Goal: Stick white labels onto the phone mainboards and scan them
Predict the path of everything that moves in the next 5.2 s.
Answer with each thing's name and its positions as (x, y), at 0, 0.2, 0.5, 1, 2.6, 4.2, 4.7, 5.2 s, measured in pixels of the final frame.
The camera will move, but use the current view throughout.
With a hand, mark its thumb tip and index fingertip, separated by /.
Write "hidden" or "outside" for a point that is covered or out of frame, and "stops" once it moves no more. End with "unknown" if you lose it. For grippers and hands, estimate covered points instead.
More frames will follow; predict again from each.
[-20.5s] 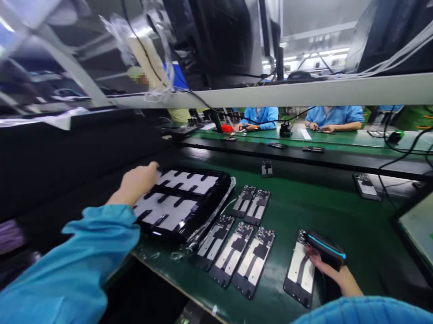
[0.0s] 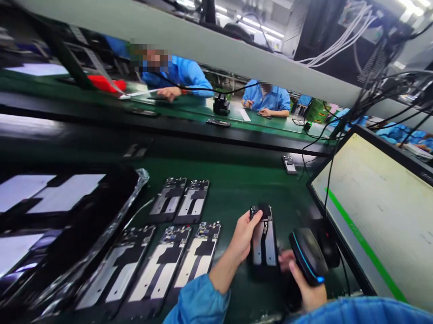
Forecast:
black handheld barcode scanner: hidden hidden (273, 261) (262, 252) (275, 265) (280, 242) (275, 232) (271, 224)
black and silver phone mainboard: (264, 239) (255, 235) (253, 234) (254, 222) (254, 231) (257, 254) (259, 245) (259, 245)
white label: (68, 192) (68, 192) (68, 192) (68, 192) (68, 192) hidden (67, 189) (176, 166)
left hand: (264, 211)/(265, 214) (261, 213)/(255, 220) (259, 212)/(254, 219) (250, 211)/(253, 222) (253, 217)/(248, 216) (265, 225)/(261, 217) (65, 187)/(61, 180) (175, 161)/(179, 151)

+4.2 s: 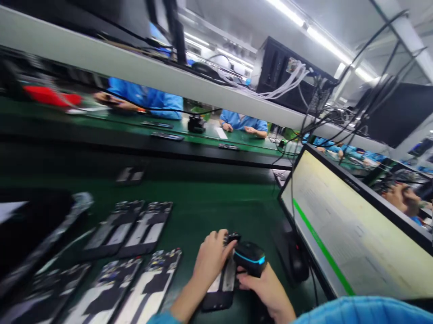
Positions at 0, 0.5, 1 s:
black handheld barcode scanner: (250, 258) (246, 249) (242, 240)
black and silver phone mainboard: (223, 274) (221, 261) (221, 261)
white label: hidden outside (135, 185)
left hand: (237, 243)/(233, 235) outside (136, 181)/(142, 170)

